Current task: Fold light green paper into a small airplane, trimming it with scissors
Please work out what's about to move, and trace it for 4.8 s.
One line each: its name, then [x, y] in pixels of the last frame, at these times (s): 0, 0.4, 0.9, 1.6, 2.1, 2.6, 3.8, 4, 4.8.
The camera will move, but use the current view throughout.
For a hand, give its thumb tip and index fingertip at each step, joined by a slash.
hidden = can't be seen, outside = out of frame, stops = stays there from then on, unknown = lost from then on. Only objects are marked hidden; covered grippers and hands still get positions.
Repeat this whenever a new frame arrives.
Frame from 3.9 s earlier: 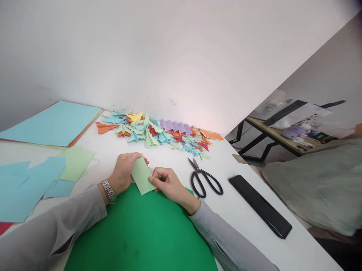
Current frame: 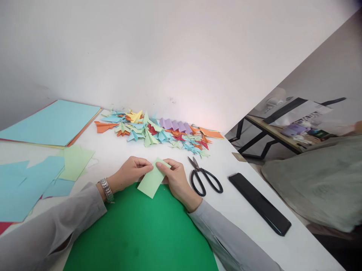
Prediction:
small light green paper: [153, 178] [154, 180] [164, 167] [162, 166] [163, 164] [146, 166] [141, 163] [140, 161] [143, 172]
left hand: [154, 166]/[151, 174] [153, 168]/[143, 176] [152, 169]/[150, 177] [150, 167]/[148, 174] [156, 172]/[151, 173] [144, 151]/[142, 154] [147, 155]/[145, 153] [147, 154]/[145, 152] [149, 156]/[147, 159]
right hand: [157, 163]/[158, 166] [154, 165]/[159, 171] [168, 154]/[167, 155] [169, 153]/[168, 153] [170, 153]/[168, 153] [153, 170]/[156, 170] [154, 174]/[155, 180] [156, 168]/[155, 177] [147, 174]/[157, 182]

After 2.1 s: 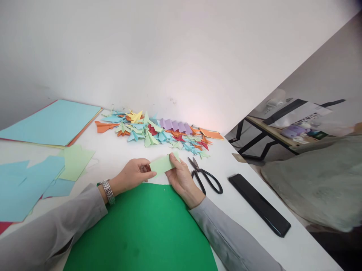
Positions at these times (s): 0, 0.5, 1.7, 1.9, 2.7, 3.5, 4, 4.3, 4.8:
small light green paper: [163, 164] [146, 166] [141, 163] [140, 161] [143, 173] [144, 177] [155, 161] stops
left hand: [156, 173]/[151, 174] [145, 152]/[142, 155] [147, 155]/[145, 153] [147, 154]/[145, 152] [149, 156]/[148, 159] [147, 152]/[146, 160] [148, 157]/[146, 141] [153, 168]/[157, 163] [156, 168]/[153, 173]
right hand: [170, 153]/[169, 154] [153, 170]/[156, 171] [154, 174]/[155, 180] [156, 168]/[155, 177] [147, 175]/[157, 182] [152, 172]/[151, 168] [156, 168]/[156, 162] [156, 169]/[156, 162] [158, 165]/[159, 168]

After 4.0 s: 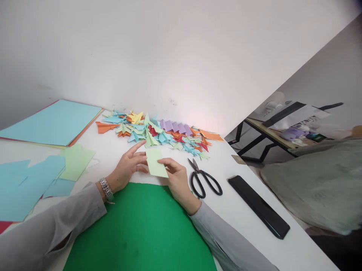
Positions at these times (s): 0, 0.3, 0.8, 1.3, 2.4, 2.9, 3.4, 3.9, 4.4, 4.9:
small light green paper: [156, 162] [155, 161] [155, 160] [154, 163] [150, 167] [151, 169] stops
left hand: [148, 158]/[147, 142] [153, 169]/[158, 164] [156, 169]/[154, 173] [157, 169]/[152, 161] [156, 170]/[154, 171] [152, 172]/[157, 171] [153, 164]/[151, 157] [154, 165]/[152, 160] [154, 165]/[152, 164] [155, 164]/[153, 165]
right hand: [157, 168]/[157, 163] [156, 169]/[157, 163] [158, 165]/[160, 169] [157, 165]/[160, 167] [155, 168]/[156, 169] [158, 165]/[158, 174] [159, 167]/[157, 170] stops

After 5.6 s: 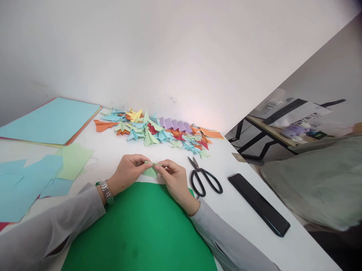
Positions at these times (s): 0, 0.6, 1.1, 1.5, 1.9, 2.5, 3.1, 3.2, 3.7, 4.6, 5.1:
small light green paper: [150, 170] [150, 172] [150, 171] [150, 171] [151, 171] [150, 170] [152, 173] [153, 173] [154, 173] [158, 165] [159, 179]
left hand: [153, 164]/[152, 166] [154, 165]/[150, 166] [153, 158]/[147, 167] [154, 163]/[151, 169] [155, 162]/[151, 169] [153, 162]/[154, 167] [155, 164]/[151, 172] [155, 164]/[150, 174] [155, 164]/[140, 173] [154, 165]/[149, 174] [157, 174]/[148, 181]
right hand: [155, 166]/[155, 167] [156, 165]/[157, 170] [156, 165]/[158, 171] [156, 165]/[158, 170] [155, 164]/[157, 168] [155, 165]/[157, 166] [156, 164]/[158, 170] [156, 164]/[159, 170] [158, 163]/[161, 169] [162, 159]/[165, 165] [156, 164]/[158, 173]

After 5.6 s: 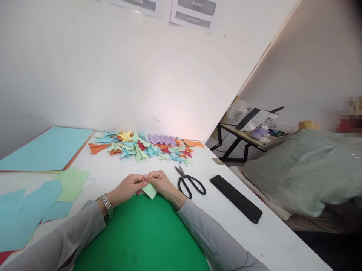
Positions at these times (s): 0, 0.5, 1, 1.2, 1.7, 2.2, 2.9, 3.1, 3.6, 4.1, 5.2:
small light green paper: [150, 190] [146, 179] [149, 187] [150, 187] [148, 183] [153, 178] [150, 182] [148, 185] [147, 189] stops
left hand: [150, 182]/[142, 189] [146, 170]/[139, 179] [148, 182]/[146, 186] [147, 181]/[146, 185] [147, 178]/[141, 187] [146, 173]/[134, 181] [150, 174]/[143, 182] [150, 176]/[147, 182] [148, 181]/[146, 185] [150, 178]/[141, 185] [146, 179]/[141, 185]
right hand: [144, 176]/[148, 186] [145, 163]/[149, 175] [146, 173]/[152, 184] [146, 173]/[152, 184] [146, 170]/[153, 181] [151, 164]/[156, 175] [150, 166]/[151, 180] [145, 171]/[148, 184] [144, 174]/[149, 185] [145, 175]/[154, 184] [144, 175]/[151, 185]

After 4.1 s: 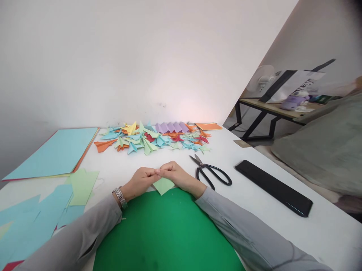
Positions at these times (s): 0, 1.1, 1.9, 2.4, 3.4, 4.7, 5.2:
small light green paper: [163, 184] [161, 186] [162, 184] [161, 182] [160, 181] [162, 170] [162, 169]
left hand: [161, 174]/[153, 183] [157, 175]/[152, 183] [154, 175]/[152, 182] [153, 174]/[152, 180] [160, 172]/[157, 178] stops
right hand: [155, 171]/[168, 180] [154, 172]/[164, 181] [155, 171]/[162, 180] [156, 169]/[162, 178] [155, 169]/[164, 178] [163, 157]/[162, 171] [165, 155]/[164, 169]

